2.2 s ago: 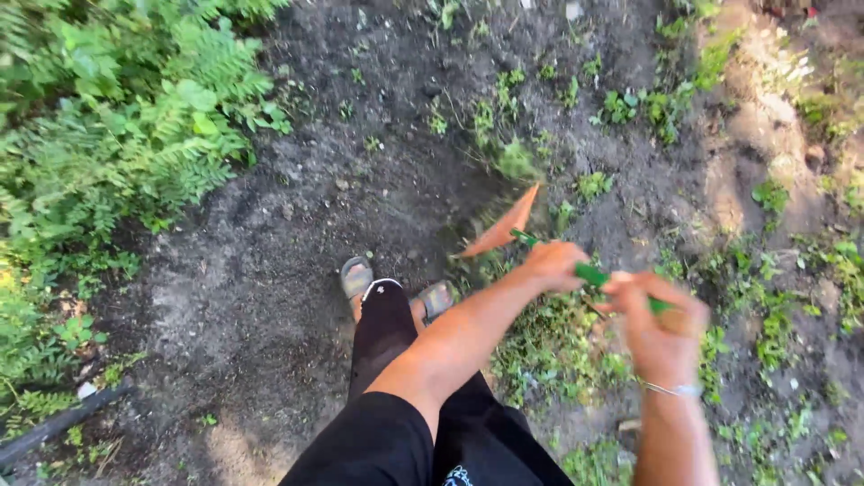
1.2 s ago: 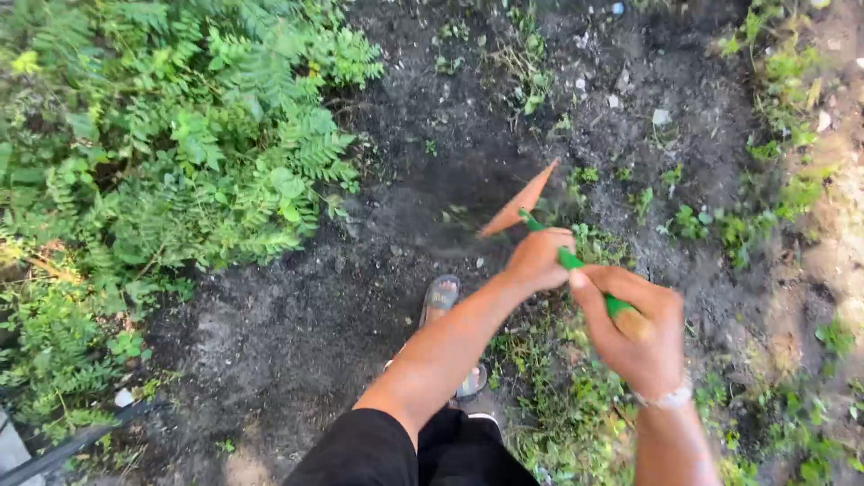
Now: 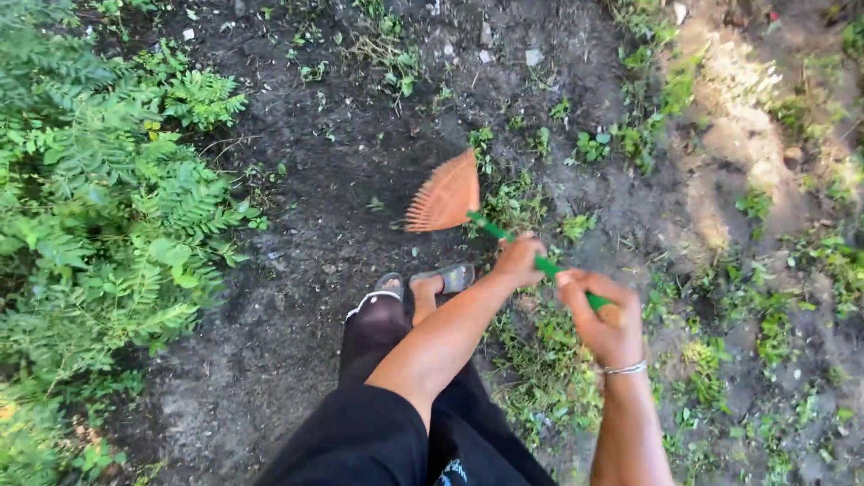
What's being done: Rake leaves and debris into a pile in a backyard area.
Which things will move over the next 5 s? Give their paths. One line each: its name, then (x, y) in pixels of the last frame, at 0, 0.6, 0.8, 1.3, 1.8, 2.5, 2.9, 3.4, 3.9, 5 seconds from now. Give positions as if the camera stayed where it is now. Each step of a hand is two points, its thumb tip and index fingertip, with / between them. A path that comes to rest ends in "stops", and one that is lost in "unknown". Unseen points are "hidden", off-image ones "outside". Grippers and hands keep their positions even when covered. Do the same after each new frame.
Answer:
orange rake with green handle: (489, 227) (534, 208) (632, 215) (491, 70) outside (679, 40) (568, 70) outside outside outside
left hand: (540, 276)/(540, 263) (575, 267)/(570, 257) (632, 252)/(640, 245) (530, 140)/(527, 128) (528, 75)/(529, 65) (668, 144)/(674, 124) (603, 141)/(594, 134) outside outside outside
right hand: (559, 283)/(557, 292) (633, 272)/(629, 268) (648, 266)/(659, 271) (606, 98)/(595, 106) (541, 18)/(543, 13) (688, 91)/(700, 91) (667, 87)/(671, 97) outside outside outside

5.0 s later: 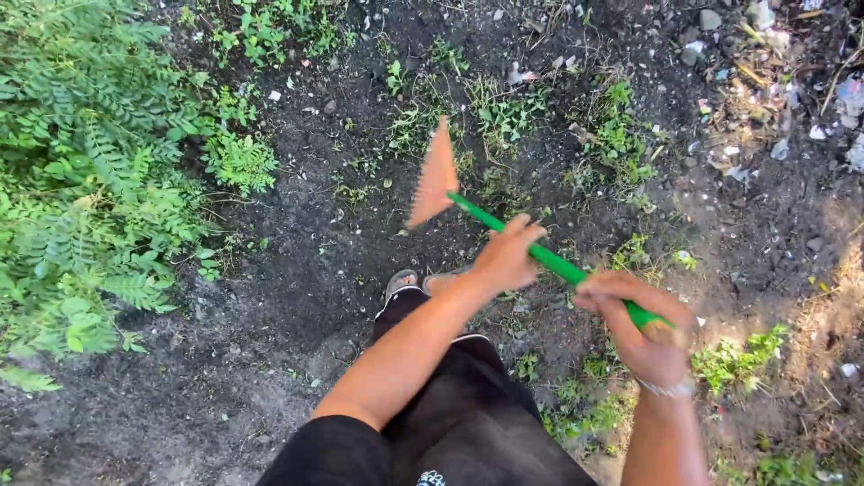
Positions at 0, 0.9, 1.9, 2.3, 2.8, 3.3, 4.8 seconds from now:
orange rake with green handle: (477, 213) (429, 196) (416, 100) (511, 87) (484, 99) (483, 117) (563, 2)
left hand: (530, 266)/(540, 241) (492, 229)/(488, 218) (493, 141)/(487, 129) (578, 154)/(569, 149) (543, 138)/(544, 136) (519, 172)/(522, 157) (595, 97)/(589, 83)
right hand: (590, 299)/(583, 290) (533, 246)/(524, 239) (485, 156)/(482, 149) (559, 104)/(555, 96) (520, 94)/(527, 92) (511, 133)/(513, 127) (625, 35)/(625, 28)

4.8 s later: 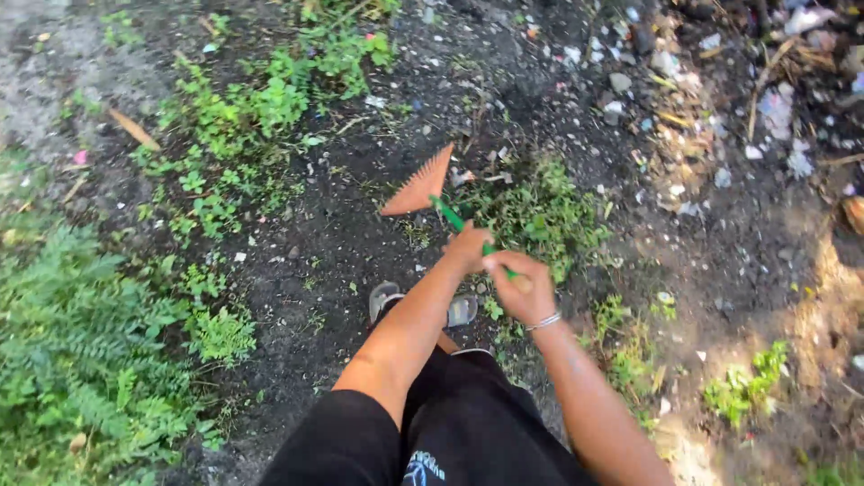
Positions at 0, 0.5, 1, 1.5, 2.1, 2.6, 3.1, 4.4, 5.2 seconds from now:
orange rake with green handle: (450, 215) (563, 177) (569, 208) (553, 162) (802, 158) outside outside (688, 293) (827, 227)
left hand: (509, 265)/(500, 252) (582, 259)/(583, 240) (569, 278)/(570, 277) (553, 242)/(556, 235) (761, 251)/(763, 243) (801, 286)/(811, 275) outside (726, 259)/(743, 242) (778, 194)/(796, 189)
right hand: (502, 267)/(500, 260) (594, 224)/(594, 215) (568, 234)/(572, 230) (610, 225)/(609, 220) (854, 244)/(851, 232) outside (769, 275)/(793, 289) (660, 239)/(653, 240) (745, 192)/(757, 186)

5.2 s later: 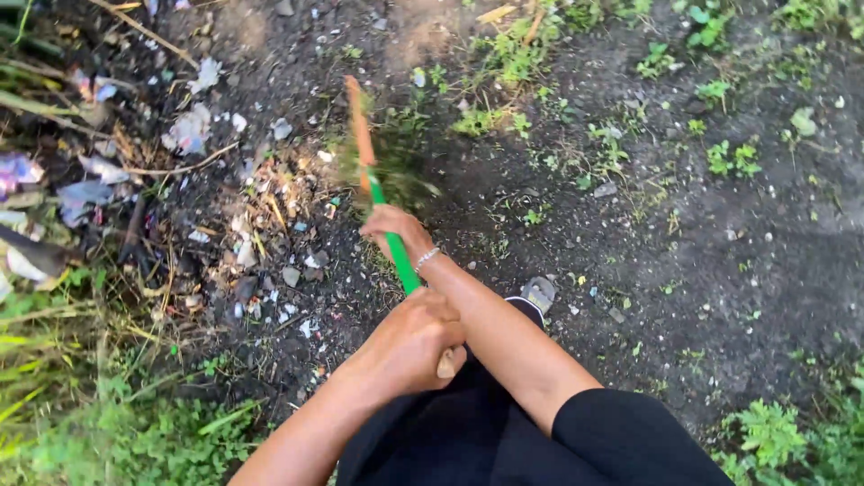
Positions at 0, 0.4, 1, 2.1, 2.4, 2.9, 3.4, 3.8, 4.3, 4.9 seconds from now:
orange rake with green handle: (375, 192) (315, 156) (549, 230) (513, 193) (780, 180) (787, 154) outside outside outside outside
left hand: (452, 356)/(438, 352) (354, 329)/(322, 354) (497, 328)/(478, 330) (595, 401)/(591, 391) (801, 321)/(760, 311) (856, 207)/(829, 213) outside outside outside outside
right hand: (373, 234)/(364, 236) (327, 207)/(327, 205) (497, 259)/(502, 258) (482, 226)/(482, 231) (646, 193)/(653, 177) (661, 181)/(665, 169) (807, 179)/(825, 163) (812, 80)/(814, 67) outside outside

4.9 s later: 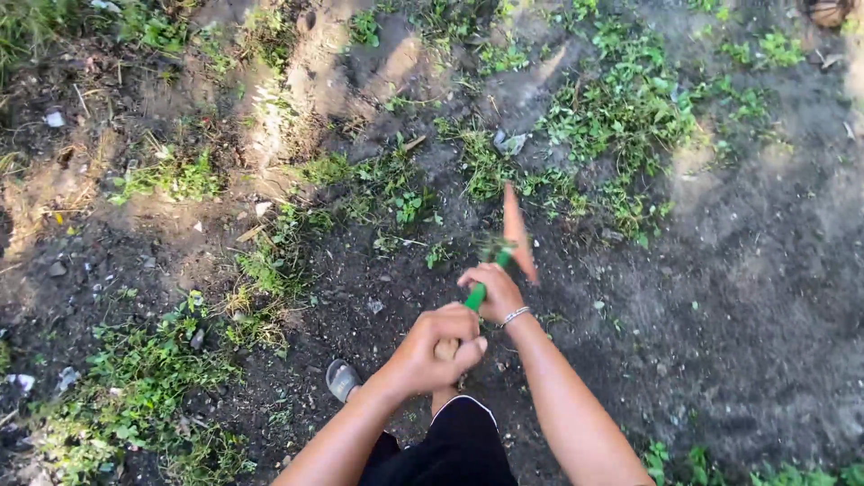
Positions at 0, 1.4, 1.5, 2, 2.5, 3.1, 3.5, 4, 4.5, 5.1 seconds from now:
orange rake with green handle: (501, 259) (406, 294) (453, 327) (391, 261) (519, 332) (661, 351) (712, 226) (687, 206) (755, 215) (743, 78)
left hand: (481, 350)/(461, 351) (340, 383)/(319, 380) (373, 390)/(354, 384) (408, 467)/(392, 452) (496, 402)/(482, 400) (633, 382)/(616, 376) (773, 356)/(756, 346) (771, 317)/(760, 314) (768, 244)/(744, 243) outside/(859, 132)
right hand: (466, 293)/(461, 287) (375, 326)/(375, 319) (413, 347)/(413, 339) (377, 308)/(372, 303) (477, 341)/(478, 337) (577, 356)/(582, 352) (630, 269)/(635, 269) (616, 258)/(619, 257) (658, 258)/(666, 254) (659, 147)/(661, 145)

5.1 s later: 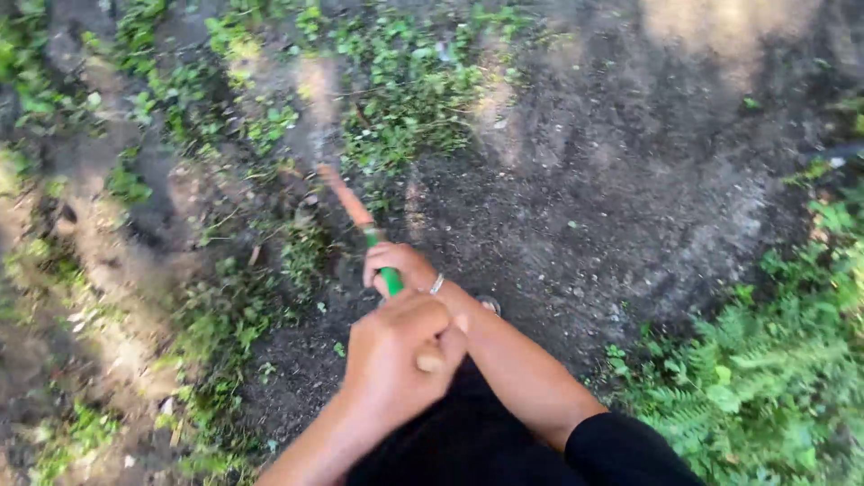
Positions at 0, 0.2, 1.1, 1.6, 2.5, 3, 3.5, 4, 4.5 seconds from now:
orange rake with green handle: (373, 239) (562, 227) (556, 189) (443, 195) (482, 56) (360, 11) (552, 1) outside outside
left hand: (462, 327)/(439, 337) (547, 287)/(528, 288) (598, 254)/(586, 265) (452, 264)/(437, 278) (463, 107)/(445, 123) (518, 0)/(505, 3) (554, 16)/(537, 27) outside outside
right hand: (377, 287)/(378, 283) (508, 261)/(513, 257) (507, 248)/(511, 243) (418, 264)/(420, 257) (456, 143)/(454, 135) (383, 109)/(381, 108) (508, 96)/(510, 88) (450, 65)/(453, 55) (415, 62)/(415, 57)

